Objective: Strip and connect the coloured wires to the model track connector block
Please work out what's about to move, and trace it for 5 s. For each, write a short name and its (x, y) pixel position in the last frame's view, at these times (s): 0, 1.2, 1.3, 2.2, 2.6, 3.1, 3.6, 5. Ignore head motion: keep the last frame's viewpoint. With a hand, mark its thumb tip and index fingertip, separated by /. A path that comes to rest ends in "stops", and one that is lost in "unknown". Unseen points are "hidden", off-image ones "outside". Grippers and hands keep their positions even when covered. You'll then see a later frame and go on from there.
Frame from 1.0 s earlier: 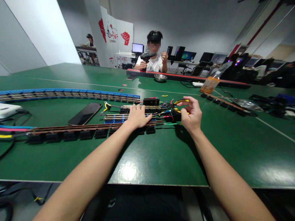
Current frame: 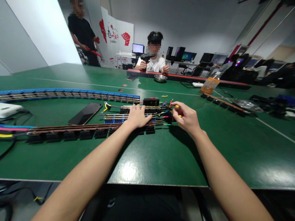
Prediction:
yellow-and-black handled pliers: (173, 109) (163, 112) (163, 112) (176, 107) (178, 108) (176, 109) (172, 113) (156, 121)
right hand: (174, 111)/(171, 105) (165, 122)/(156, 119) (165, 122)/(156, 119) (182, 106)/(181, 100) (186, 106)/(187, 100) (180, 110)/(182, 102) (178, 113)/(176, 105) (151, 133)/(148, 130)

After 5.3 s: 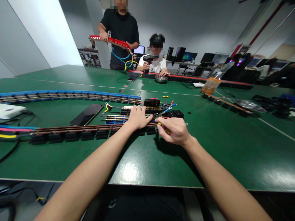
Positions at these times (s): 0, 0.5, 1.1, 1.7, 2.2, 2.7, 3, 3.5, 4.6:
yellow-and-black handled pliers: (161, 123) (169, 117) (171, 116) (178, 115) (183, 119) (176, 120) (172, 133) (179, 121) (171, 134)
right hand: (159, 126)/(154, 122) (170, 116)/(167, 114) (172, 114)/(171, 111) (190, 110)/(189, 103) (194, 115)/(190, 107) (180, 121)/(178, 114) (170, 134)/(164, 127) (184, 123)/(184, 113) (166, 134)/(161, 131)

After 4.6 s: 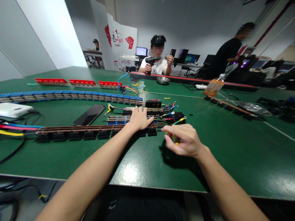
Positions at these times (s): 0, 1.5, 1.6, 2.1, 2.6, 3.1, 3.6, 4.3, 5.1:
yellow-and-black handled pliers: (172, 136) (165, 132) (166, 132) (175, 132) (180, 124) (176, 117) (173, 119) (159, 125) (162, 125)
right hand: (167, 136)/(162, 133) (155, 149)/(156, 150) (157, 147)/(157, 147) (171, 131)/(168, 129) (187, 121)/(183, 115) (183, 118)/(188, 109) (175, 119)/(179, 111) (158, 135)/(151, 132) (161, 132)/(156, 129)

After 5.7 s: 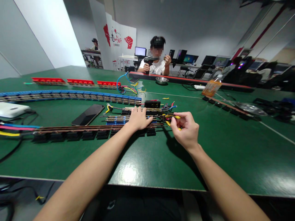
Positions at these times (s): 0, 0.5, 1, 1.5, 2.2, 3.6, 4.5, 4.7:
yellow-and-black handled pliers: (171, 119) (175, 118) (169, 122) (162, 132) (167, 127) (159, 128) (185, 102) (181, 106)
right hand: (172, 119)/(174, 116) (181, 118)/(184, 109) (172, 123)/(171, 116) (159, 134)/(154, 130) (165, 131)/(162, 121) (161, 136)/(152, 130) (187, 102)/(191, 94) (184, 105)/(186, 97)

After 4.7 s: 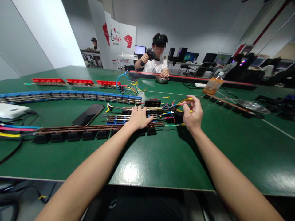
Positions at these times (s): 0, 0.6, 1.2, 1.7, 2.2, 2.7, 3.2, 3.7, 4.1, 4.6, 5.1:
yellow-and-black handled pliers: (181, 106) (176, 110) (167, 116) (165, 116) (164, 117) (162, 118) (161, 118) (162, 117) (165, 117) (178, 109) (183, 107)
right hand: (185, 104)/(186, 96) (176, 109)/(174, 105) (168, 117)/(159, 113) (165, 120)/(156, 116) (165, 120)/(156, 115) (164, 120)/(155, 117) (164, 121)/(154, 118) (165, 121)/(155, 117) (166, 119)/(160, 112) (178, 111)/(179, 103) (185, 108)/(188, 98)

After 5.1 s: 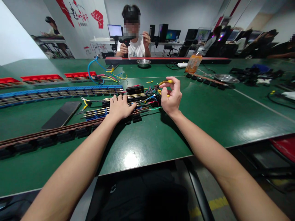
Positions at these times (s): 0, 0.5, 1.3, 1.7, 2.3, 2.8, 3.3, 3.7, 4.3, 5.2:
yellow-and-black handled pliers: (163, 88) (162, 88) (158, 90) (158, 90) (160, 89) (157, 90) (151, 96) (152, 97) (144, 103) (142, 105)
right hand: (165, 88)/(166, 78) (163, 87)/(164, 77) (160, 89)/(160, 82) (158, 90)/(158, 82) (163, 87)/(163, 80) (160, 89)/(160, 81) (157, 97)/(156, 87) (158, 97)/(157, 88) (144, 113)/(134, 110) (141, 115)/(133, 112)

